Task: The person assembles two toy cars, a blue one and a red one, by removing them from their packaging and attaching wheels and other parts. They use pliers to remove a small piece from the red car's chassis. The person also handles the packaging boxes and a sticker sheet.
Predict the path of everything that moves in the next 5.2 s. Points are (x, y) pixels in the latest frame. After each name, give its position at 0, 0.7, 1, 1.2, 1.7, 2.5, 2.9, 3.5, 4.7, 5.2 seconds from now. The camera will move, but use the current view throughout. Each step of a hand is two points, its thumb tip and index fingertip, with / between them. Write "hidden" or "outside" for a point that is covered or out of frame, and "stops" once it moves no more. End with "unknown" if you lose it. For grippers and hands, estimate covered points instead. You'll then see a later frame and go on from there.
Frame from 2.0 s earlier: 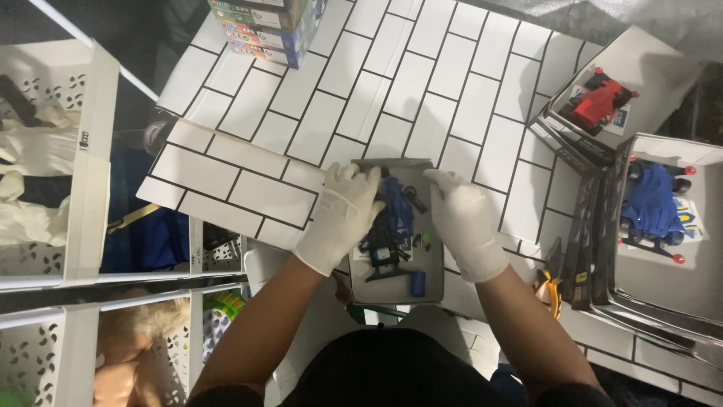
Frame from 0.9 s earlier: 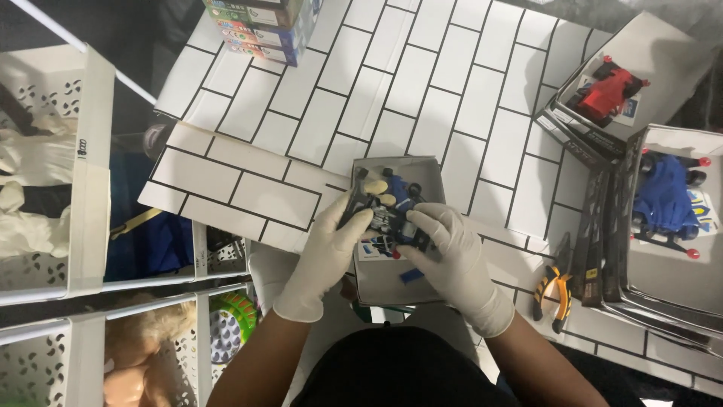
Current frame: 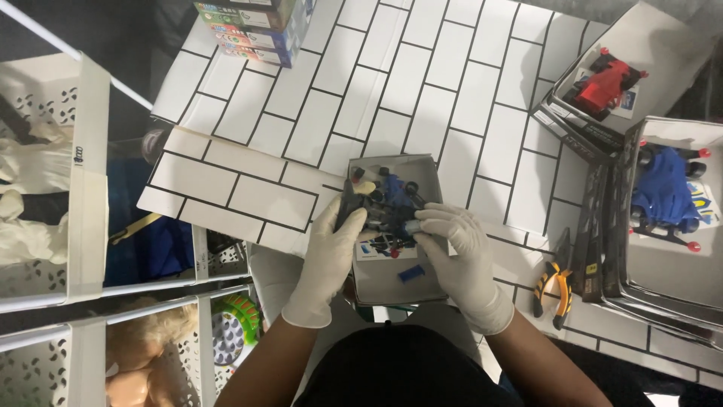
black toy car chassis: (386, 216) (375, 234) (389, 218) (395, 215) (396, 219) (383, 219) (384, 221) (384, 222) (383, 223) (406, 212)
cardboard box tray with blue car parts: (395, 232) (395, 232) (395, 232) (395, 232) (395, 232) (395, 232) (395, 232) (395, 232) (397, 232) (421, 218)
left hand: (368, 208)/(374, 198) (372, 213)/(365, 204) (388, 202)/(378, 181) (391, 212)/(396, 201) (395, 213)/(400, 203) (384, 215)/(386, 203) (385, 219)/(390, 208) (387, 219)/(386, 206) (358, 218)/(343, 205) (378, 206)/(371, 196)
right hand: (410, 233)/(418, 226) (410, 235)/(411, 211) (398, 239)/(407, 210) (411, 230)/(417, 200) (407, 243)/(400, 226) (395, 242)/(378, 225) (389, 240)/(382, 230) (389, 238)/(388, 239) (431, 230)/(450, 216) (463, 216)/(468, 216)

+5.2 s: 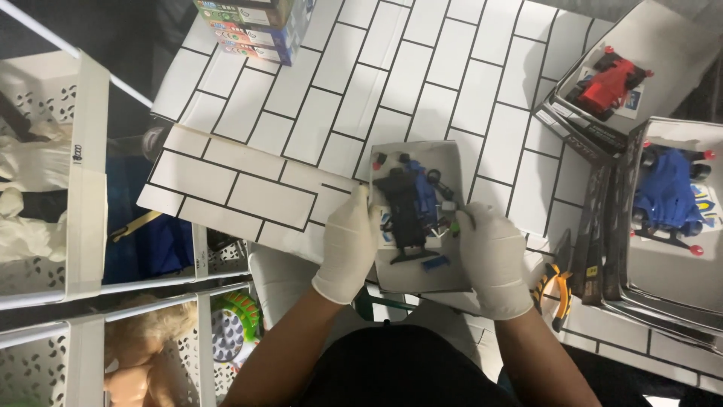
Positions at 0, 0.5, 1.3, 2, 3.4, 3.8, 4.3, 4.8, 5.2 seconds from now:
black toy car chassis: (404, 213) (428, 207) (300, 198) (362, 182) hidden hidden hidden hidden hidden
cardboard box tray with blue car parts: (419, 218) (448, 209) (319, 201) (378, 183) (378, 250) hidden hidden hidden hidden
box lid printed with a race car: hidden (446, 232) (443, 232) (443, 232) (368, 185) (372, 189) (387, 189) (391, 186) (394, 184)
left hand: (376, 206)/(369, 196) (396, 187)/(393, 179) (282, 182)/(272, 171) (349, 192)/(331, 165) (356, 252)/(324, 207) (350, 258)/(329, 214) (354, 255)/(353, 225) (349, 250)/(356, 225) (359, 252)/(355, 222)
right hand: (462, 216)/(467, 217) (495, 210)/(499, 209) (374, 267)/(376, 247) (433, 269)/(430, 236) (418, 231)/(418, 213) (422, 243)/(426, 224) (433, 242)/(435, 217) (445, 241)/(437, 221) (417, 251)/(435, 219)

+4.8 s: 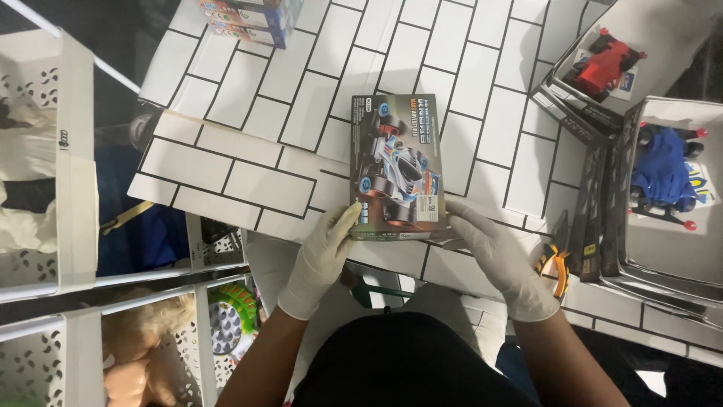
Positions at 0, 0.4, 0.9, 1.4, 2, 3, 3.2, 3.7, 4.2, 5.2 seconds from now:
box lid printed with a race car: (396, 166) (400, 164) (399, 165) (397, 163) (400, 163) (406, 154) (410, 154) (415, 151) (410, 152) (210, 85)
left hand: (352, 235)/(359, 209) (363, 236)/(360, 205) (361, 238)/(362, 210) (363, 239)/(366, 209) (363, 235)/(364, 208) (420, 237)/(442, 196) (428, 218)/(456, 191) (433, 228)/(461, 195) (407, 195)/(383, 139) (175, 118)/(165, 113)
right hand: (451, 220)/(441, 202) (421, 233)/(437, 201) (428, 236)/(449, 197) (446, 239)/(447, 201) (448, 235)/(434, 205) (438, 232)/(441, 215) (439, 228)/(439, 221) (447, 225)/(448, 210) (416, 234)/(433, 178) (264, 164)/(244, 124)

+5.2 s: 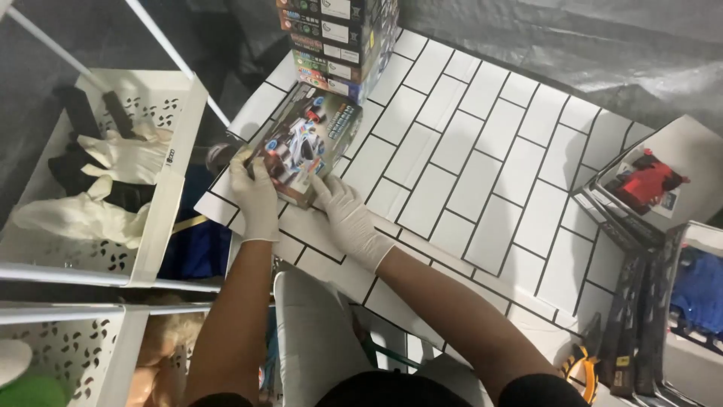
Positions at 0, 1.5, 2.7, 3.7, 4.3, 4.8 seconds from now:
red toy car: (647, 184) (456, 238) (443, 258) (447, 261) (445, 259) (436, 249)
cardboard box tray for the red car: (671, 170) (480, 236) (462, 255) stops
small red roller: hidden hidden (439, 225) hidden (453, 218) (456, 220)
left hand: (260, 159)/(254, 154) (461, 254)/(455, 233) (461, 278)/(445, 245) (463, 281)/(455, 247) (457, 277)/(448, 248) (451, 263)/(411, 208)
right hand: (319, 210)/(312, 174) (425, 293)/(422, 274) (482, 239)/(486, 231) (451, 224)/(462, 224) (451, 225)/(458, 217) (461, 231)/(469, 222)

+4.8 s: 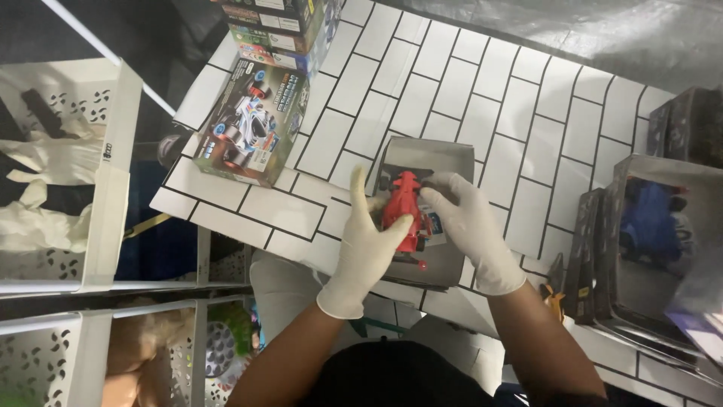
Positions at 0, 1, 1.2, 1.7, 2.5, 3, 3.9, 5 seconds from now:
red toy car: (403, 213) (387, 196) (391, 196) (389, 189) (391, 188) (408, 195) (412, 199) (406, 208)
red rear spoiler: hidden (401, 223) (405, 225) (409, 210) (414, 204) (428, 228) (425, 237) (432, 243)
left hand: (410, 219)/(366, 171) (403, 196)/(389, 174) (410, 195)/(393, 174) (413, 183)/(393, 164) (407, 181)/(379, 160) (434, 203)/(413, 173) (432, 207)/(418, 182) (435, 215)/(422, 192)
right hand: (418, 188)/(427, 179) (431, 239)/(428, 228) (432, 236)/(428, 228) (425, 236)/(426, 215) (427, 247)/(423, 229) (407, 241)/(423, 217) (411, 252)/(428, 236) (417, 252)/(425, 233)

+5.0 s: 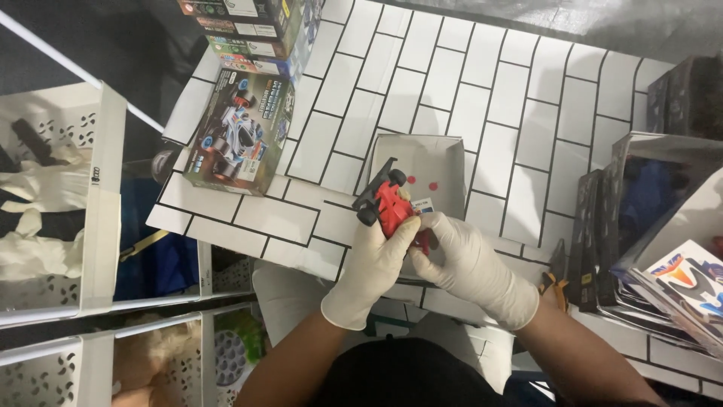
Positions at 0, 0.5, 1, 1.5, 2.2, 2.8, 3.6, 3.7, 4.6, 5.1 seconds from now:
red toy car: (392, 207) (365, 196) (386, 209) (384, 208) (380, 200) (364, 185) (405, 216) (406, 219) (449, 220) (439, 217)
red rear spoiler: (423, 240) (421, 231) hidden hidden (395, 255) stops
metal axle with wheel: hidden hidden hidden hidden hidden hidden (398, 190) (398, 194) (386, 177) (400, 179)
left hand: (420, 213)/(406, 189) (375, 186)/(375, 177) (376, 191)/(394, 188) (382, 200)/(386, 184) (375, 192)/(379, 173) (357, 169)/(369, 164) (397, 191)/(398, 184) (399, 190)/(401, 187) (374, 172)/(376, 172) (396, 192)/(405, 180)
right hand: (408, 251)/(414, 230) (412, 248)/(419, 210) (394, 254)/(415, 211) (404, 243)/(414, 238) (407, 230)/(417, 219) (413, 233)/(422, 219) (422, 207)/(429, 190) (415, 201)/(418, 200) (433, 215)/(443, 199) (438, 219)/(462, 187)

